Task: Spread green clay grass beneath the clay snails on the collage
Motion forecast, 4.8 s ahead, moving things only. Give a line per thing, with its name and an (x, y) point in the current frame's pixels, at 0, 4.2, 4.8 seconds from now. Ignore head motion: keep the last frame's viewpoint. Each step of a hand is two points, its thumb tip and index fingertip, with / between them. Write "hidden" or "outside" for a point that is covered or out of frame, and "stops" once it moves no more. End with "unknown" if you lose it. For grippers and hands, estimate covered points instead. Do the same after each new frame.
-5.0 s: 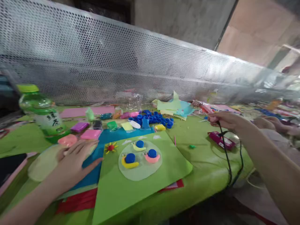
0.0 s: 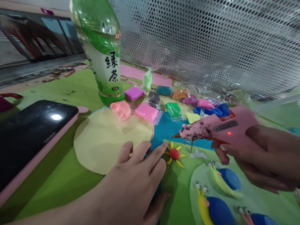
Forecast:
pink hot glue gun: (225, 129) outside outside
left hand: (168, 189)/(162, 167) (157, 175)/(150, 153) unknown
right hand: (217, 146)/(223, 160) outside unknown

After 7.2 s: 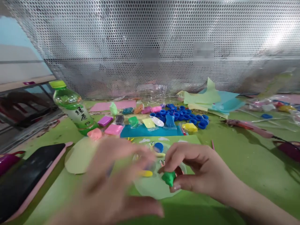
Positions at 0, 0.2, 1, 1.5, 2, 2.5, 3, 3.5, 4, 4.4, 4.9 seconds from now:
green clay lump: (169, 178) (165, 181) (158, 167) (151, 154) (158, 167) (162, 146) (160, 161) (165, 138) (163, 144) (161, 148) (160, 148)
right hand: (166, 189)/(168, 177) (162, 183)/(169, 187) (161, 168)/(153, 161) (162, 153)/(161, 132) (155, 174)/(150, 163) (169, 146)/(164, 141) (155, 166)/(150, 161) (164, 140)/(160, 137) (162, 145)/(157, 141) (161, 149)/(166, 157) (160, 155)/(154, 138)

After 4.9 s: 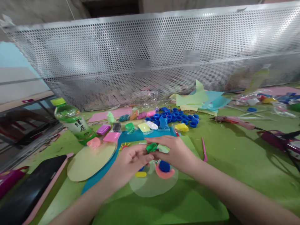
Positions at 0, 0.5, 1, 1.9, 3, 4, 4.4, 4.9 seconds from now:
green clay lump: (151, 148) (150, 144) (147, 156) hidden hidden hidden (150, 193) (156, 201)
left hand: (152, 152)/(149, 159) (142, 145)/(145, 158) (150, 145)/(147, 160) (150, 159)/(141, 179) (157, 168)/(160, 158) (139, 221)/(145, 219) (138, 206)/(143, 197) (146, 213)/(153, 212)
right hand: (152, 155)/(145, 140) (158, 140)/(152, 130) (143, 164)/(137, 151) (149, 162)/(142, 167) (150, 164)/(148, 127) outside/(132, 211) (161, 196)/(149, 186) (149, 214)/(146, 189)

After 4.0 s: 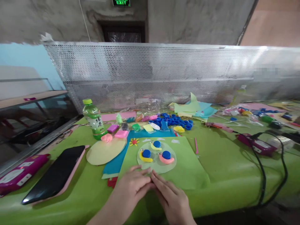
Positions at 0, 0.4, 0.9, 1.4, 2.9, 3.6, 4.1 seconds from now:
green clay lump: hidden (159, 166) (164, 168) (188, 140) (180, 140) stops
thin green clay strip: hidden hidden hidden hidden (151, 148) (149, 161) (147, 161)
left hand: (153, 180)/(157, 181) (152, 172)/(154, 168) (158, 173)/(163, 172) (137, 146)/(136, 152) (146, 150)/(146, 150) (142, 162)/(142, 166) (141, 163)/(139, 166)
right hand: (157, 185)/(149, 173) (167, 168)/(158, 161) (161, 172)/(156, 163) (187, 140)/(185, 137) (155, 148)/(153, 146) (152, 154)/(158, 163) (151, 154)/(154, 163)

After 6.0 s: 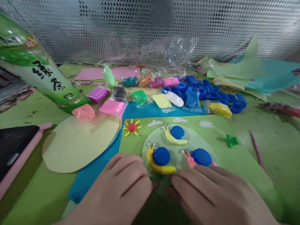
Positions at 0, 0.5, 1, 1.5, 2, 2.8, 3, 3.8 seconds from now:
left hand: (147, 182)/(146, 196) (147, 181)/(147, 194) (146, 185)/(149, 195) (151, 186)/(150, 189) (155, 191)/(151, 187) (149, 203)/(147, 187) unknown
right hand: (189, 180)/(179, 189) (188, 179)/(179, 188) (186, 180)/(180, 189) (183, 178)/(185, 191) (175, 180)/(185, 192) (180, 176)/(186, 190) (186, 175)/(185, 189) (192, 175)/(187, 184)

